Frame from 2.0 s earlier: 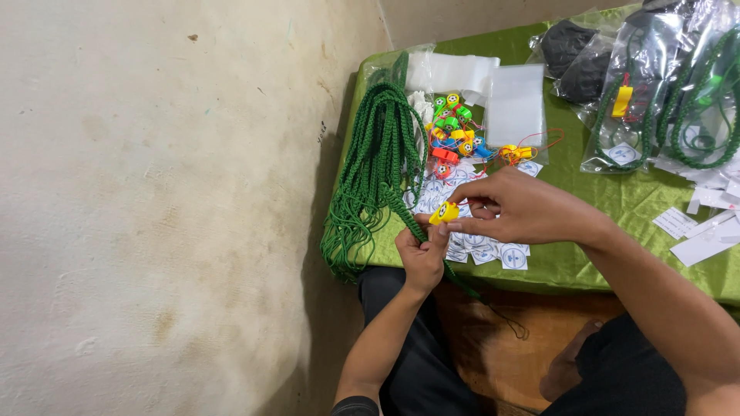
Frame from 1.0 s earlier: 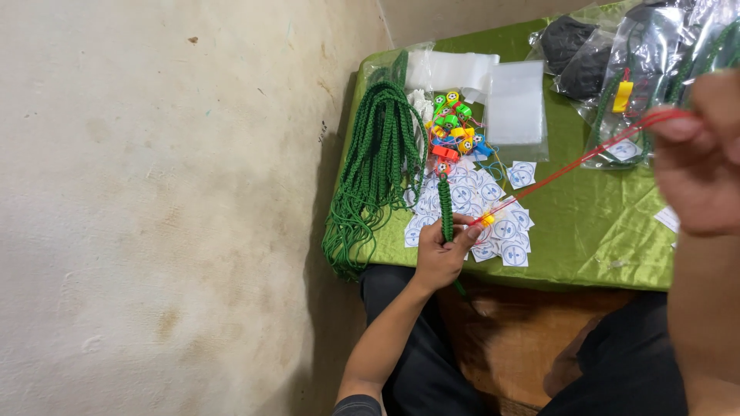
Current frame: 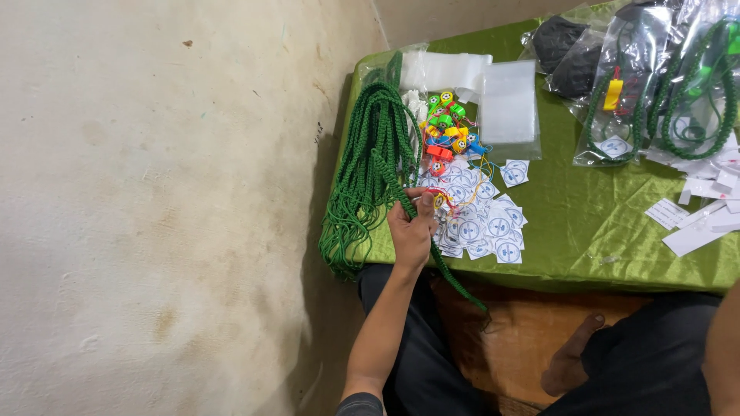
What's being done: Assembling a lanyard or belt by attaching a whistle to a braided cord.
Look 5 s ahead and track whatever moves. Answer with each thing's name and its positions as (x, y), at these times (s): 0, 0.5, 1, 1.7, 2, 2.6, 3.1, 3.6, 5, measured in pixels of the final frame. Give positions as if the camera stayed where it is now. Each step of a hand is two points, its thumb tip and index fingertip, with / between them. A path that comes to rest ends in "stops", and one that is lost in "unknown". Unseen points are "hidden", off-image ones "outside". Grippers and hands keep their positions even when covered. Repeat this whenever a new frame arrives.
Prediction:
green braided cord: (413, 214) (413, 212) (415, 211) (433, 222) (448, 229) (458, 237) (456, 233) (489, 249) (467, 236)
yellow whistle with red string: hidden hidden hidden (607, 164) (630, 228) (600, 190) (653, 188) (588, 238) (631, 176)
yellow whistle with yellow string: (439, 201) (446, 190) (448, 179) (484, 156) stops
left hand: (427, 196)/(429, 196) (424, 198)/(434, 197) (428, 190)/(433, 177) (456, 215)/(445, 226) (479, 234)/(450, 239) (483, 246)/(460, 249) (485, 237)/(456, 242) (523, 276)/(488, 262) (496, 241)/(471, 245)

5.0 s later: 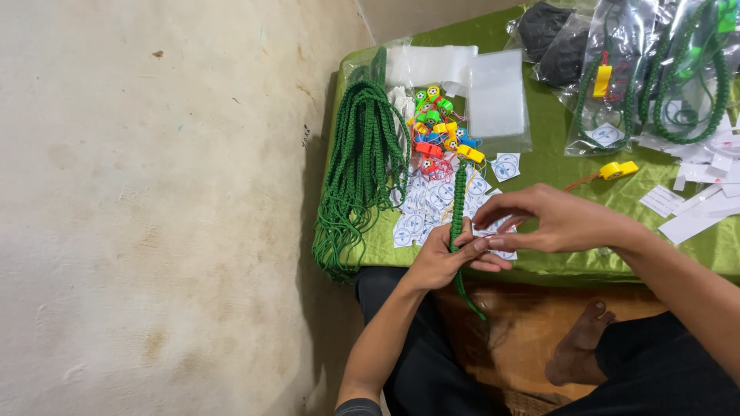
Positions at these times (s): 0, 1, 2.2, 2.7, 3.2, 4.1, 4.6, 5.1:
green braided cord: (456, 237) (433, 227) (421, 226) (422, 229) (421, 230) (406, 222) (451, 233) (491, 223)
left hand: (485, 242)/(461, 246) (468, 222)/(442, 237) (455, 219)/(430, 229) (455, 221)/(432, 231) (460, 224)/(431, 232) (439, 209)/(418, 226) (489, 231)/(458, 239) (531, 222)/(495, 228)
right hand: (493, 242)/(477, 226) (519, 216)/(508, 208) (514, 220)/(492, 206) (529, 206)/(509, 194) (556, 187)/(519, 182) (583, 158)/(547, 151) (572, 186)/(537, 166) (552, 186)/(521, 192)

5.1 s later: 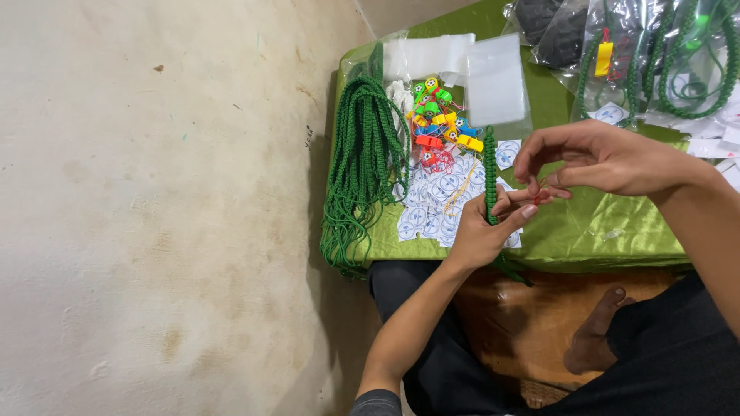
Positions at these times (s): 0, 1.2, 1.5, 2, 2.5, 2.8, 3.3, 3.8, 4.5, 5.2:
green braided cord: (491, 213) (472, 219) (471, 220) (466, 220) (466, 219) (466, 219) (468, 220) (460, 221) (454, 217) (448, 217)
left hand: (531, 208)/(495, 217) (512, 221)/(473, 221) (511, 222)/(474, 223) (506, 220)/(468, 222) (506, 221)/(470, 223) (504, 221)/(469, 221) (510, 223)/(472, 227) (503, 221)/(464, 224) (493, 212)/(460, 228) (487, 208)/(457, 229)
right hand: (548, 171)/(517, 180) (577, 169)/(543, 163) (536, 221)/(521, 203) (535, 214)/(524, 212) (544, 206)/(531, 202) (552, 198)/(536, 195) (524, 231)/(507, 217) (519, 219)/(515, 218) (521, 210)/(522, 219) (520, 196)/(511, 205)

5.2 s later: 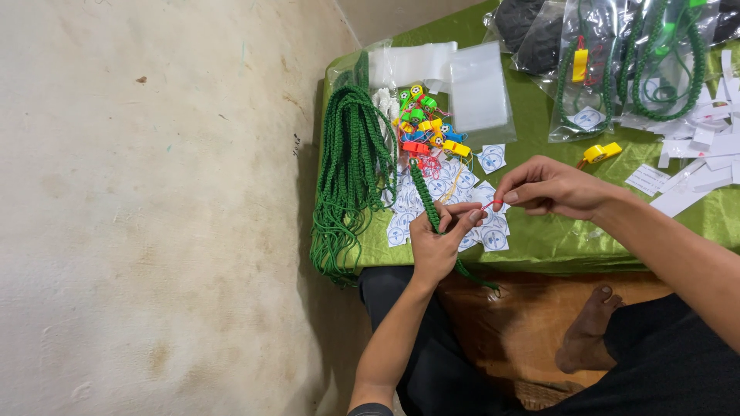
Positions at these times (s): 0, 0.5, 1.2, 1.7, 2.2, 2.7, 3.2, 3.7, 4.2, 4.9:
green braided cord: (436, 223) (424, 220) (432, 224) (428, 219) (428, 222) (424, 219) (418, 221) (417, 224) (417, 229) (416, 230)
yellow whistle with red string: (601, 153) (601, 152) (599, 152) (598, 154) (595, 156) (587, 162) (589, 161) (587, 161) (585, 161) (581, 164)
left hand: (474, 213)/(445, 234) (465, 207)/(434, 234) (475, 212)/(444, 245) (465, 211)/(432, 230) (462, 212)/(429, 231) (463, 206)/(425, 229) (459, 205)/(427, 236) (458, 209)/(429, 244) (458, 213)/(432, 249) (460, 213)/(432, 251)
right hand: (505, 200)/(497, 209) (485, 208)/(463, 201) (493, 210)/(472, 205) (480, 213)/(465, 213) (478, 220)/(472, 213) (477, 225)/(477, 218) (471, 213)/(468, 214) (471, 214)/(468, 218) (474, 209)/(468, 207) (468, 209)/(466, 208)

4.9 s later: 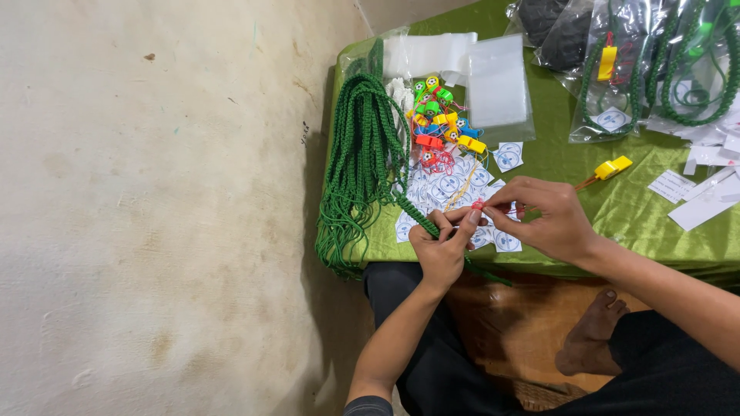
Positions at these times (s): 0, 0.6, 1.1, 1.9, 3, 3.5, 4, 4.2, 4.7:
green braided cord: (430, 228) (440, 228) (436, 225) (439, 225) (449, 296) (436, 294) (453, 297) (458, 297) (454, 288)
yellow whistle with red string: (613, 168) (616, 167) (616, 168) (614, 167) (602, 175) stops
left hand: (478, 212)/(446, 249) (493, 227)/(455, 254) (486, 230)/(444, 250) (485, 229)/(440, 241) (481, 246)/(452, 277) (472, 245)/(443, 279) (488, 248)/(454, 276) (495, 251)/(459, 277) (493, 245)/(459, 275)
right hand: (488, 209)/(486, 207) (501, 221)/(498, 219) (495, 237)/(491, 225) (497, 238)/(495, 226) (492, 240)/(485, 242) (491, 247)/(485, 235) (500, 248)/(495, 243) (508, 248)/(502, 247) (502, 228)/(502, 232)

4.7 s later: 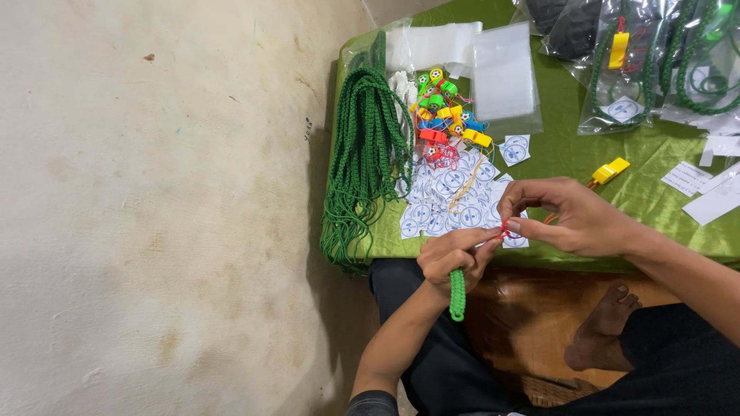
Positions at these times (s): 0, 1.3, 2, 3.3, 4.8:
green braided cord: (458, 284) (446, 235) (447, 223) (457, 225) (500, 233)
yellow whistle with red string: (609, 171) (620, 167) (622, 167) (619, 169) (639, 161)
left hand: (497, 240)/(463, 271) (497, 228)/(461, 254) (493, 221)/(457, 247) (504, 224)/(462, 245) (492, 229)/(466, 262)
right hand: (506, 223)/(507, 227) (519, 194)/(515, 195) (513, 177)/(502, 176) (519, 224)/(506, 218) (529, 222)/(526, 206)

